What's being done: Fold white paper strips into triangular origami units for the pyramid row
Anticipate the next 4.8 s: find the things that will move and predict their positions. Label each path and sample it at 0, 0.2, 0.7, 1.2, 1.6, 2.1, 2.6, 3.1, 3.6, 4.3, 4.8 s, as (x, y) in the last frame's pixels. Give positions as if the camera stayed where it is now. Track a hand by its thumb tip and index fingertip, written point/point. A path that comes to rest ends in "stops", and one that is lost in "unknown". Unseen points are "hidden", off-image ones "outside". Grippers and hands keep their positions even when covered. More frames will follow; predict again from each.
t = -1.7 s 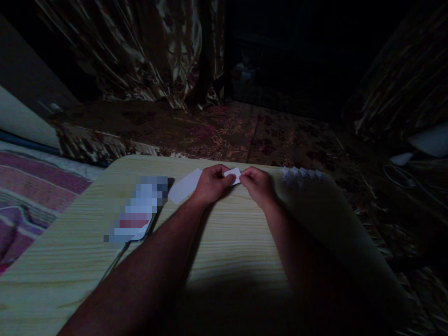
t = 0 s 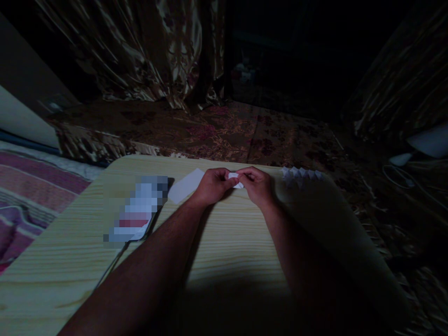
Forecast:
left hand: (240, 182)/(232, 184) (240, 180)/(233, 184) (238, 181)/(235, 182) (238, 182)/(235, 184) (235, 173)/(231, 176) (232, 172)/(230, 164) (232, 173)/(229, 169) (233, 174)/(232, 171) (233, 181)/(235, 171) (235, 181)/(235, 171) (237, 183)/(236, 175)
right hand: (241, 175)/(237, 174) (241, 176)/(238, 174) (241, 175)/(242, 178) (239, 177)/(240, 180) (235, 180)/(238, 180) (234, 180)/(236, 177) (236, 180)/(237, 177) (235, 182)/(233, 178) (237, 178)/(237, 178) stops

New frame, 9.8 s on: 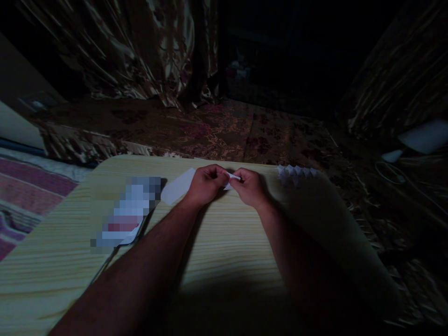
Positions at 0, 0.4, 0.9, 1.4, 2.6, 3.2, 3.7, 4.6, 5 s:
small folded white paper piece: (230, 180) (229, 181) (229, 184) (227, 187) (225, 179) (226, 181) (226, 179) (224, 172) (226, 173)
left hand: (229, 176)/(228, 177) (230, 176)/(228, 177) (228, 178)/(226, 179) (230, 178)/(228, 179) (230, 182)/(223, 171) (230, 184)/(225, 173) (231, 183)/(226, 169) (229, 179)/(224, 166) (230, 181)/(227, 168)
right hand: (231, 179)/(232, 182) (232, 179)/(233, 180) (233, 179)/(232, 180) (232, 183)/(232, 184) (233, 181)/(233, 181) (233, 180)/(233, 181) (234, 177)/(235, 179) (236, 177)/(237, 169) (234, 178)/(233, 168)

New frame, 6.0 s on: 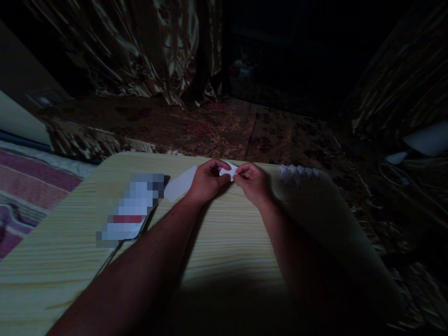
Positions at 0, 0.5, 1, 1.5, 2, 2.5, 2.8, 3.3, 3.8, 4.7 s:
left hand: (231, 177)/(229, 169) (230, 176)/(226, 168) (231, 174)/(226, 168) (231, 175)/(226, 166) (234, 175)/(229, 175) (233, 178)/(230, 182) stops

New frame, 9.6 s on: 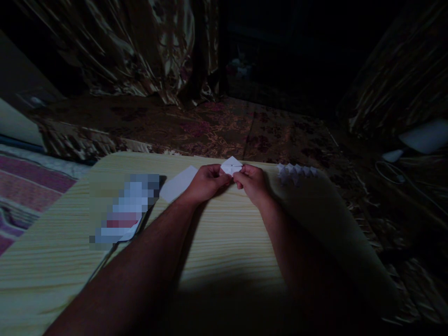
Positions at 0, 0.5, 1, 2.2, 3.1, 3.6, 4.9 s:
small folded white paper piece: (232, 166) (231, 166) (228, 173) (226, 178) (225, 178) (224, 178) (227, 180)
left hand: (232, 177)/(225, 182) (230, 175)/(227, 182) (226, 168)/(224, 172) (228, 171)/(227, 171) (227, 171)/(226, 168) (227, 171)/(226, 167) (229, 177)/(230, 169)

